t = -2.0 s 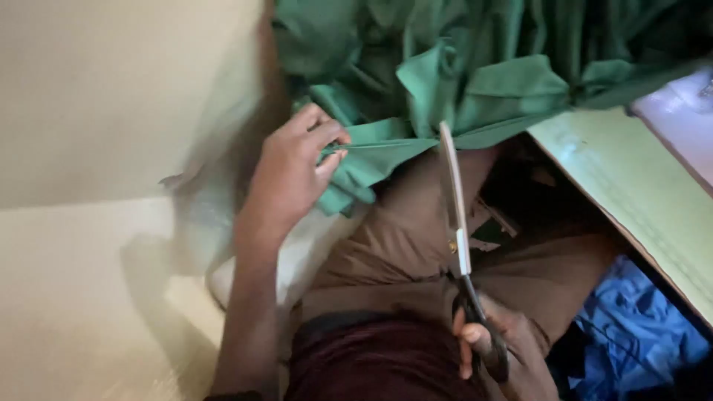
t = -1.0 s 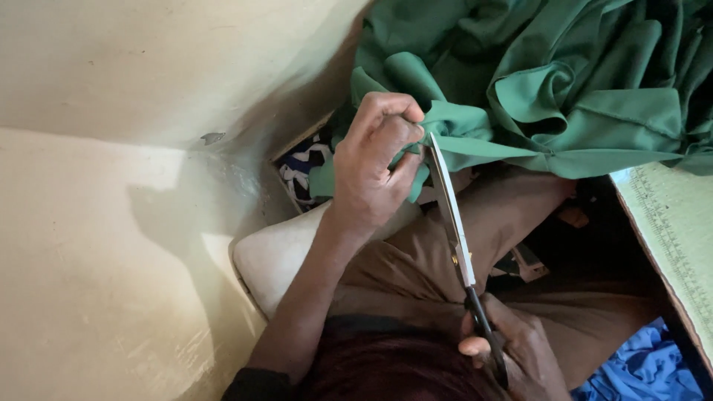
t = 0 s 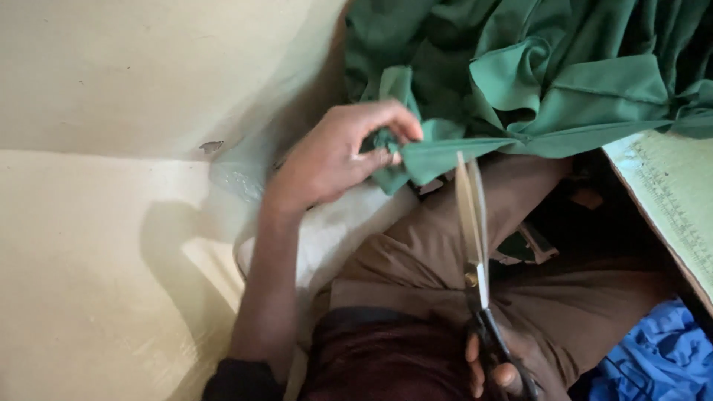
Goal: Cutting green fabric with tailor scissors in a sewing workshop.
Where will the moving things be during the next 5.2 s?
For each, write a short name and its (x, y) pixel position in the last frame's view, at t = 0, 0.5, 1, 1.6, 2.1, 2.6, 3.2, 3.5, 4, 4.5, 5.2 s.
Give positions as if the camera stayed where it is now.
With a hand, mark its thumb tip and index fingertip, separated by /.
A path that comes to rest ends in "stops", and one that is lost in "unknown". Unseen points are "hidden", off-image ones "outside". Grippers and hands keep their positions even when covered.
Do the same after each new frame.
black-handled tailor scissors: (478, 276) (491, 281) (490, 269) (497, 268) (499, 275) (540, 259) (566, 236) (570, 242) (668, 290) (653, 301) (483, 275)
green fabric garment: (507, 87) (534, 100) (536, 93) (540, 85) (539, 91) (553, 77) (581, 57) (584, 61) (560, 62) (533, 135) (534, 133)
left hand: (398, 157)/(416, 142) (466, 168)/(468, 149) (494, 152)/(498, 147) (511, 141)/(492, 161) (507, 140)/(508, 139) (527, 125)/(539, 114) (541, 105)/(542, 120) (533, 108)/(544, 115) (549, 53)/(525, 47) (443, 170)/(434, 168) (433, 173)/(423, 167)
right hand: (505, 373)/(467, 357) (489, 354)/(463, 353) (507, 353)/(459, 343) (495, 343)/(473, 353) (491, 347)/(486, 366) (552, 337)/(510, 334) (570, 314)/(579, 322) (572, 313)/(596, 329) (646, 356)/(603, 361) (636, 379)/(583, 380) (489, 354)/(477, 365)

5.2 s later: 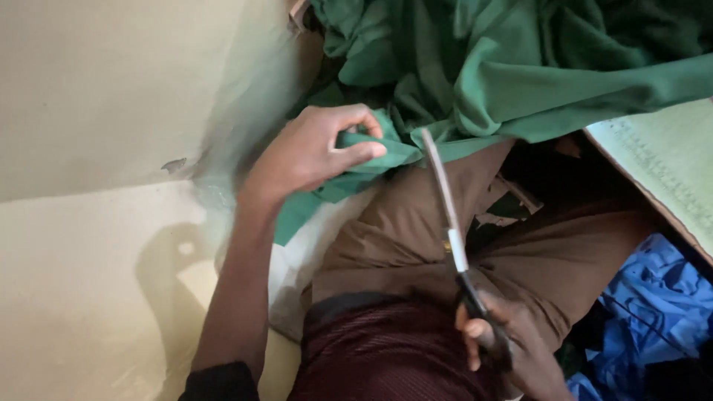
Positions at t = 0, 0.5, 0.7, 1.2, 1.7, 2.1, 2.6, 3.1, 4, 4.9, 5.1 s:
black-handled tailor scissors: (453, 244) (426, 254) (425, 241) (423, 240) (433, 246) (456, 246) (461, 222) (472, 228) (610, 265) (427, 246) (431, 244)
green fabric garment: (474, 89) (462, 87) (460, 76) (449, 57) (452, 64) (459, 73) (437, 56) (438, 57) (485, 41) (450, 56) (444, 51)
left hand: (380, 150)/(372, 145) (396, 142)/(397, 134) (394, 133)/(385, 123) (388, 111)/(381, 120) (373, 114)/(382, 109) (401, 131)/(401, 124) (361, 106)/(371, 121) (383, 105)/(378, 116) (401, 88)/(403, 98) (384, 110)/(369, 130) (378, 110)/(369, 139)
right hand: (465, 322)/(461, 334) (451, 327)/(426, 338) (450, 316)/(420, 329) (435, 320)/(421, 327) (445, 325)/(440, 341) (471, 325)/(453, 331) (472, 303)/(479, 294) (487, 304)/(505, 314) (605, 360)/(553, 344) (449, 333)/(421, 330) (449, 337)/(437, 326)

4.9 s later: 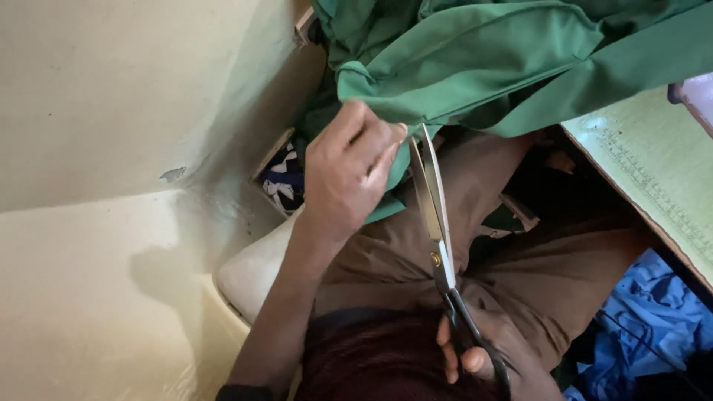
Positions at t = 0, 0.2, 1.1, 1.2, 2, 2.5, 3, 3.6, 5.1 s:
black-handled tailor scissors: (441, 260) (446, 258) (482, 253) (477, 251) (454, 222) (476, 231) (557, 259) (583, 276) (677, 349)
green fabric garment: (474, 72) (470, 67) (474, 69) (474, 64) (438, 69) (452, 63) (545, 43) (570, 63) (597, 65)
left hand: (403, 123)/(389, 142) (399, 123)/(389, 152) (438, 126)/(434, 107) (397, 118)/(399, 108) (332, 121)/(338, 137) (352, 119)/(346, 123) (425, 134)/(403, 151) (484, 164)/(474, 171) (457, 166)/(453, 167)
right hand: (469, 350)/(434, 346) (469, 354)/(450, 341) (493, 336)/(479, 341) (489, 338)/(476, 342) (472, 300)/(488, 295) (504, 312)/(516, 301) (547, 326)/(520, 331) (566, 321)/(527, 328) (652, 366)/(609, 345)

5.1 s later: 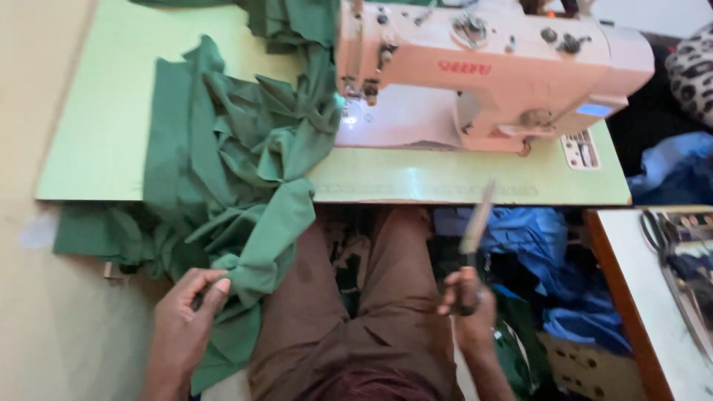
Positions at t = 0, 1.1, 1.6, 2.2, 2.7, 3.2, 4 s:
black-handled tailor scissors: (469, 251) (654, 103) (375, 287) (275, 350) (280, 344) (296, 339) (349, 306)
green fabric garment: (245, 184) (241, 173) (230, 211) (185, 225) (180, 233) (190, 231) (207, 235)
left hand: (225, 284)/(230, 284) (231, 280)/(236, 281) (230, 287)/(226, 280) (176, 273)/(174, 287) (177, 281)/(181, 288) (187, 280)/(180, 290) (221, 341)/(216, 325)
right hand: (470, 272)/(449, 283) (645, 98)/(640, 107) (377, 338)/(396, 370) outside outside outside (371, 371)/(376, 381)

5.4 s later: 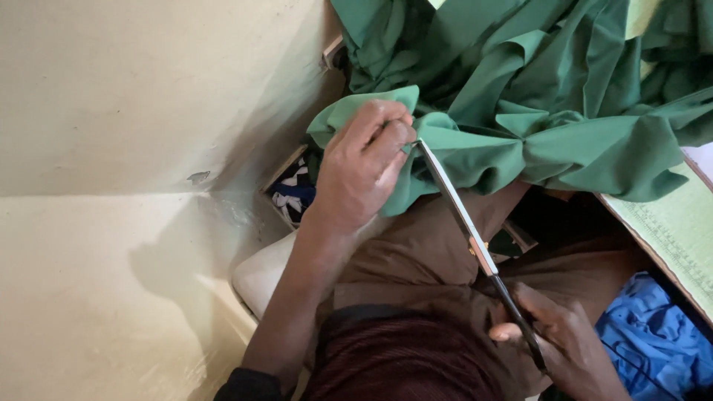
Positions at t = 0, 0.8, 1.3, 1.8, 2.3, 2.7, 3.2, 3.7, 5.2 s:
black-handled tailor scissors: (480, 251) (522, 286) (500, 273) (495, 278) (498, 285) (535, 295) (567, 298) (476, 288) (469, 285)
green fabric garment: (507, 111) (543, 119) (540, 117) (546, 113) (547, 112) (560, 108) (557, 109) (519, 127) (540, 124)
left hand: (401, 127)/(403, 140) (491, 167)/(489, 162) (490, 165)/(493, 159) (512, 159)/(493, 177) (502, 157)/(496, 161) (549, 150)/(534, 136) (465, 185)/(455, 179) (431, 184)/(433, 173) (451, 157)/(437, 175)
right hand: (495, 325)/(506, 331) (518, 359)/(500, 370) (519, 349)/(476, 352) (499, 354)/(471, 354) (506, 360)/(485, 377) (533, 370)/(500, 370) (547, 361)/(517, 361) (472, 366)/(463, 373) (475, 359)/(465, 381)

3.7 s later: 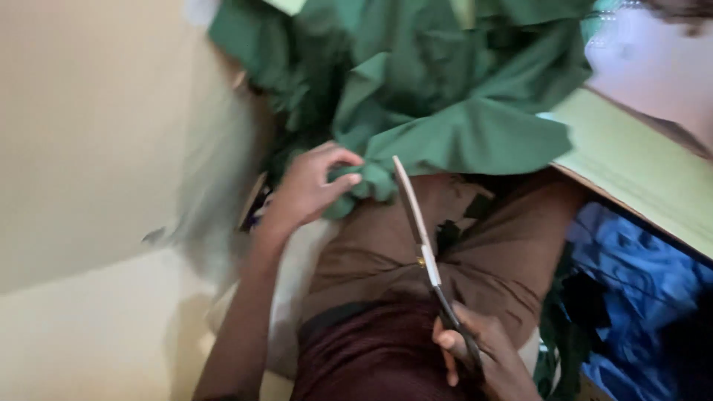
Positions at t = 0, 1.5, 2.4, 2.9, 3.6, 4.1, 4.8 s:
black-handled tailor scissors: (428, 261) (417, 260) (525, 251) (469, 233) (415, 243) (397, 244) (402, 218)
green fabric garment: (418, 100) (416, 94) (429, 85) (414, 104) (425, 91) (424, 102) (361, 90)
left hand: (358, 177)/(359, 166) (354, 148)/(345, 169) (370, 206)/(346, 209) (335, 173)/(330, 165) (304, 143)/(308, 136) (303, 148)/(306, 145) (303, 143)/(300, 147)
right hand: (439, 336)/(439, 344) (432, 328)/(440, 352) (519, 319)/(499, 331) (468, 299)/(473, 322) (426, 302)/(449, 321) (401, 311)/(416, 316) (423, 286)/(433, 282)

